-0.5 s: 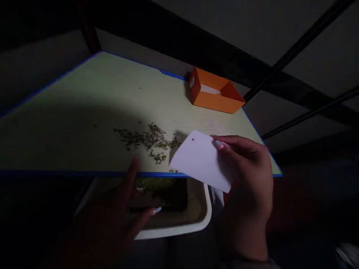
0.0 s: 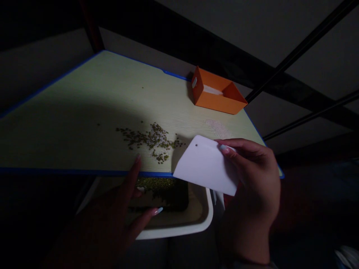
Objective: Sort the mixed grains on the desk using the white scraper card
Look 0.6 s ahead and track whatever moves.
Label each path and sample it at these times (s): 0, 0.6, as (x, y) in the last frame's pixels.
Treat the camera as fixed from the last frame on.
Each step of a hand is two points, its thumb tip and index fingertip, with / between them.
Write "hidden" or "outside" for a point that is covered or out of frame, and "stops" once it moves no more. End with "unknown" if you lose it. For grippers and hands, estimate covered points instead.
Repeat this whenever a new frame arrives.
white scraper card: (206, 164) (212, 160)
right hand: (219, 148)/(221, 144) (228, 145)/(228, 142)

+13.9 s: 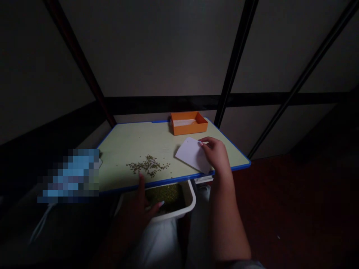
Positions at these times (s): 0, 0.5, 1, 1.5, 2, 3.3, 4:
white scraper card: (193, 154) (190, 158) (189, 161) (189, 158) (187, 160) (184, 162) (180, 167)
left hand: (159, 200)/(141, 177) (157, 204)/(140, 179) (154, 208)/(139, 183) stops
right hand: (201, 143)/(197, 143) (195, 147)/(191, 147) (194, 149)/(191, 149) (194, 146)/(191, 147) (190, 148)/(188, 149) (187, 150)/(184, 152) (183, 154)/(180, 155)

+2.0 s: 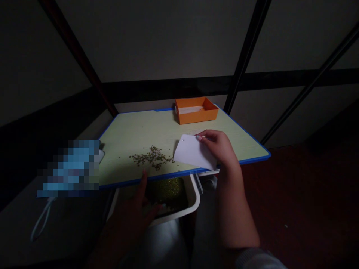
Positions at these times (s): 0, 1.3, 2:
white scraper card: (194, 151) (191, 154) (187, 159)
right hand: (198, 138)/(195, 139) (195, 140)/(191, 142) (190, 145)/(187, 146)

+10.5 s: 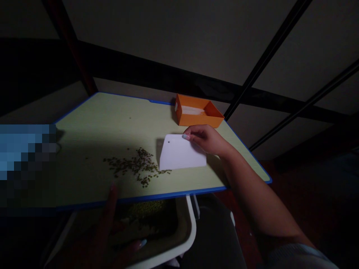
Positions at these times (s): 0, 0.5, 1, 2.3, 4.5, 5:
white scraper card: (182, 152) (194, 154) (191, 156) (185, 157) (181, 160) (181, 159)
right hand: (183, 137)/(184, 141) (192, 137)/(197, 142) (188, 139)/(193, 144) (184, 143)/(190, 145) (180, 146)/(186, 148) (180, 144)/(186, 148)

